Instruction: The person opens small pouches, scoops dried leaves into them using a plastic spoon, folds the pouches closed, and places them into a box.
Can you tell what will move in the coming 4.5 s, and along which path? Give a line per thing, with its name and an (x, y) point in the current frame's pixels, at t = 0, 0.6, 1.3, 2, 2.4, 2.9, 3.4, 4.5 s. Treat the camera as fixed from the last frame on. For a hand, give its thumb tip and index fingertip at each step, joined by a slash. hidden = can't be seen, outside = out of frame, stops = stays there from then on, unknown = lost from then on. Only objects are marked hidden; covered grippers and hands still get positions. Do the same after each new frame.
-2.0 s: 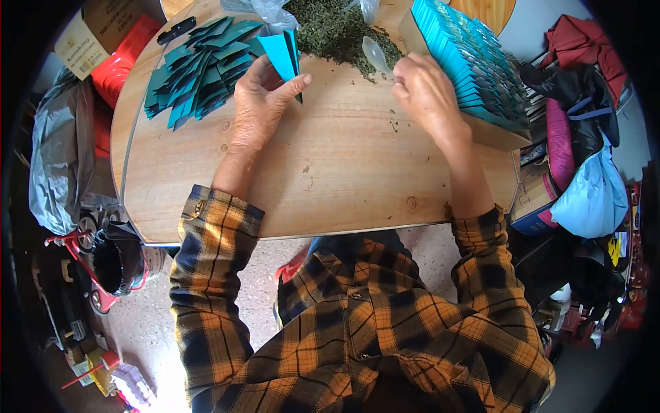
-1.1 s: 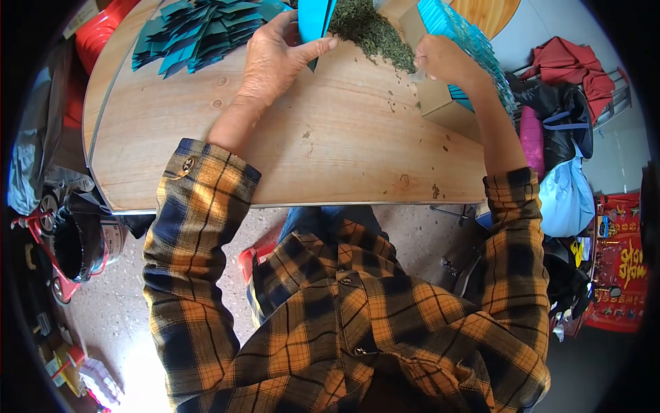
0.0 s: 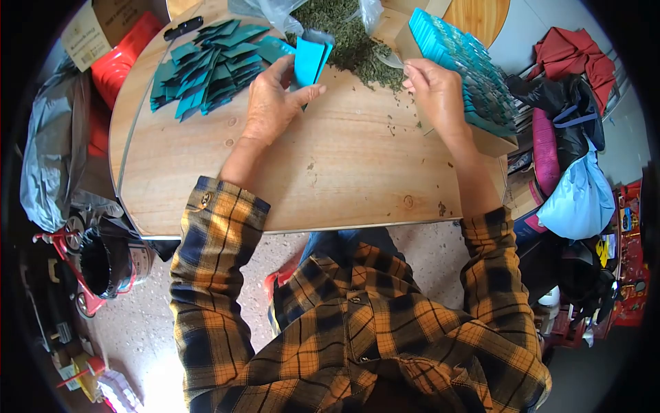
teal foil pouch: (310, 60) (330, 73) (328, 75) (322, 68) (322, 69) (322, 68) (324, 70) (309, 61)
clear plastic spoon: (390, 59) (380, 53) (358, 45) (396, 95) (383, 81) (381, 47) (369, 50) (372, 76)
left hand: (322, 89)/(302, 63) (331, 106)/(317, 66) (330, 107)/(315, 68) (328, 102)/(309, 66) (328, 103)/(310, 67) (326, 100)/(310, 70) (328, 104)/(310, 64) (322, 90)/(301, 68)
right hand: (408, 68)/(405, 65) (413, 55)/(404, 52) (394, 52)/(384, 40) (401, 82)/(406, 88) (386, 73)/(389, 78) (402, 57)/(399, 52) (407, 54)/(399, 48) (377, 73)/(381, 77)

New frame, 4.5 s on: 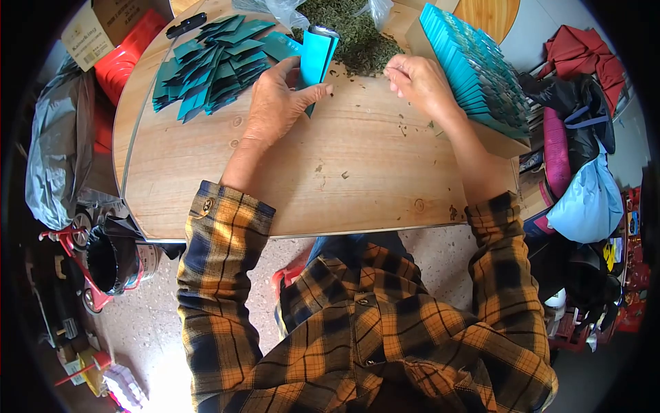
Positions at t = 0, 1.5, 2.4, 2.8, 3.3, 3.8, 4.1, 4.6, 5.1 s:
teal foil pouch: (317, 58) (328, 68) (313, 75) (309, 79) (284, 50) (277, 38) (284, 41) (293, 46) (305, 53)
clear plastic spoon: (384, 74) (361, 40) (358, 177) (379, 188) (345, 116) (359, 74) (373, 84) (372, 68) (374, 51)
left hand: (331, 89)/(309, 65) (330, 100)/(311, 61) (324, 89)/(308, 63) (325, 82)/(311, 58) (309, 65)/(289, 46) (303, 61)/(281, 48) (310, 65)/(286, 50) (313, 74)/(286, 55) (318, 85)/(294, 61)
right hand: (388, 71)/(392, 75) (404, 49)/(391, 37) (383, 143)/(379, 151) (394, 142)/(393, 153) (376, 109)/(365, 115) (379, 76)/(368, 82) (392, 80)/(383, 86) (382, 58)/(380, 64) (395, 55)/(390, 53)

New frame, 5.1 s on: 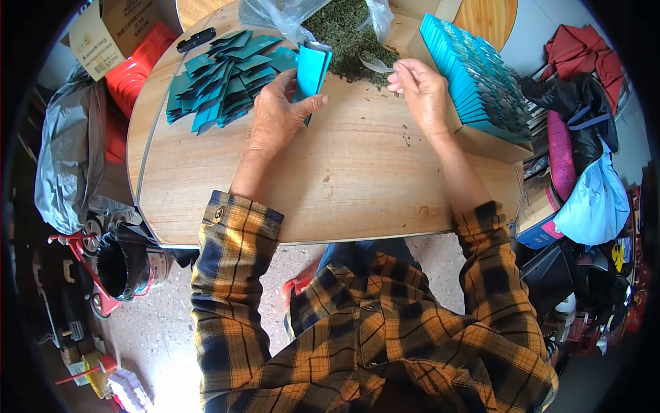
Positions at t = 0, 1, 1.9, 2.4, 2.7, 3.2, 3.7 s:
teal foil pouch: (311, 69) (331, 82) (321, 70) (335, 86) (339, 86) (343, 87) (403, 102)
clear plastic spoon: (376, 65) (351, 53) (364, 88) hidden hidden hidden hidden
left hand: (325, 99)/(301, 77) (334, 113)/(314, 79) (344, 100)/(339, 78) (345, 117)/(324, 82) (345, 117)/(324, 79) (350, 109)/(356, 98) (353, 111)/(367, 107)
right hand: (396, 68)/(392, 66) (384, 51)/(376, 45) (380, 108)/(378, 97) (362, 102)/(379, 46) (361, 88)/(366, 66) (381, 71)/(365, 61) (430, 82)/(424, 78)

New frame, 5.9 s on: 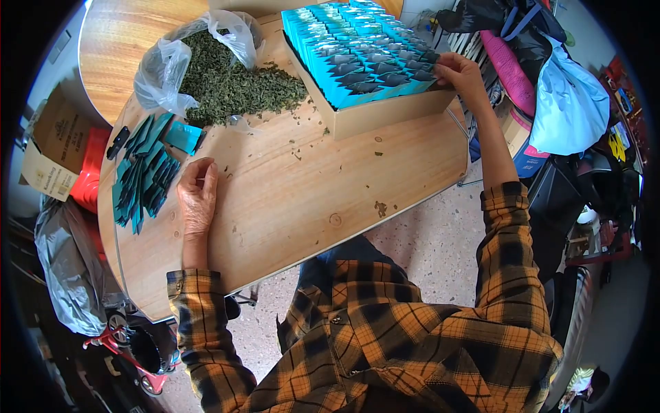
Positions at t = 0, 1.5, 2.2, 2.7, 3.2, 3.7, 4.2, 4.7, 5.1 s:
teal foil pouch: (425, 68) (425, 72) (423, 72) (422, 71) (424, 73) (436, 73) (439, 77) (428, 71) (428, 72)
right hand: (436, 66)/(434, 60) (437, 70)/(436, 58) (433, 68)/(432, 64) (430, 66)/(429, 64) (434, 71)/(433, 65) (445, 67)/(444, 64) (454, 81)/(448, 71) (438, 72)/(437, 69) (439, 73)/(439, 72)

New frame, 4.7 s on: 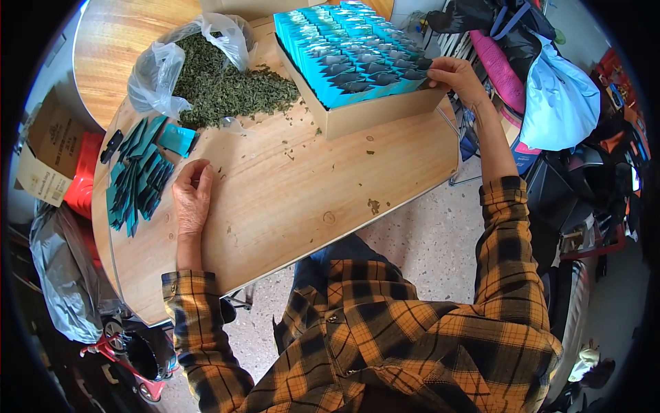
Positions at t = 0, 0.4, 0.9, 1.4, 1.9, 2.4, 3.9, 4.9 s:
right hand: (428, 72)/(427, 68) (429, 72)/(429, 71) (432, 70)/(433, 69) (427, 71)/(428, 70) (425, 70)/(427, 70) (428, 74)/(430, 71) (203, 139)/(191, 130) (193, 142)/(183, 139)

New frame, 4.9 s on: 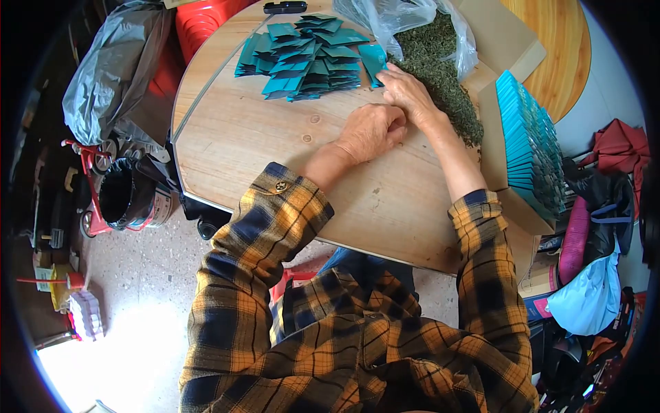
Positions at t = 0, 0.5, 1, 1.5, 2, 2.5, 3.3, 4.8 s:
teal foil pouch: (373, 63) (381, 62) (432, 113) (429, 125) (430, 142) (428, 143) (430, 143) (383, 73)
left hand: (400, 130)/(395, 127) (402, 129)/(397, 125) (404, 132)/(418, 83) (416, 145)/(417, 106) (412, 154)/(430, 119) (409, 152)/(429, 118) (415, 155)/(429, 120) (409, 101)/(389, 74)
right hand: (389, 88)/(382, 76) (398, 78)/(399, 80) (460, 113)/(452, 112) (467, 131)/(450, 129) (436, 142)/(432, 139) (439, 148)/(432, 135) (445, 152)/(438, 129) (452, 112)/(447, 114)

